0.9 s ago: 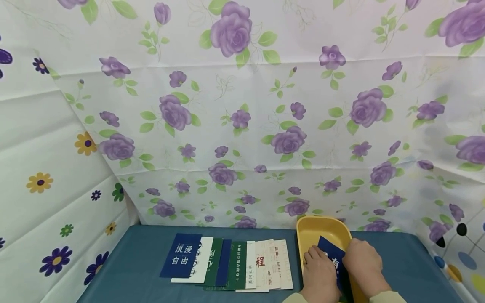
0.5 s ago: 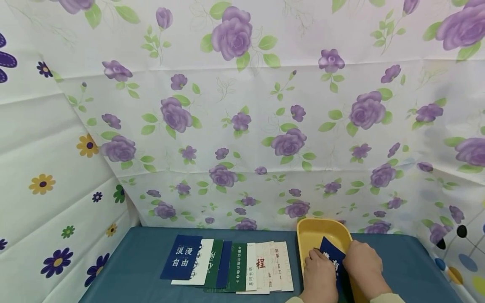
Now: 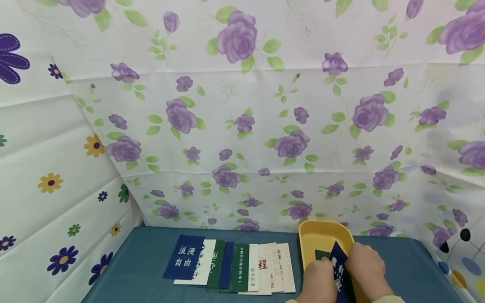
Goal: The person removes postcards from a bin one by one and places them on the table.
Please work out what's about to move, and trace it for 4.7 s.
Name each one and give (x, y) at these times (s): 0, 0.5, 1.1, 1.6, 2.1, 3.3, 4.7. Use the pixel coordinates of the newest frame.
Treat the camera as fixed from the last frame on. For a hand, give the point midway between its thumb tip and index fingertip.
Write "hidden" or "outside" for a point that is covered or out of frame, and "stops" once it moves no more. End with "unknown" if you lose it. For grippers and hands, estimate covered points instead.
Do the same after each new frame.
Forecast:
navy blue postcard reading 唯有热爱: (337, 268) (327, 254) (286, 225) (254, 223) (213, 231) (177, 254) (172, 256)
left hand: (324, 272) (312, 249) (270, 223) (240, 221) (201, 228) (161, 252) (190, 217)

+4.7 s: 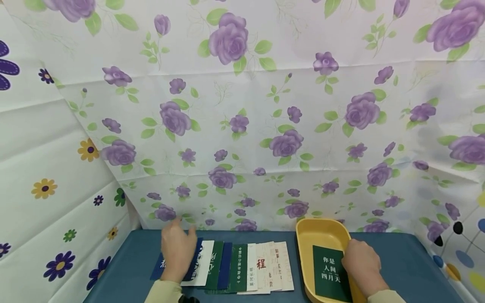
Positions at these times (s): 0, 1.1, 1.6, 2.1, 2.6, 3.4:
left hand: (188, 219) (289, 225) (323, 253) (323, 259) (327, 273) (317, 257)

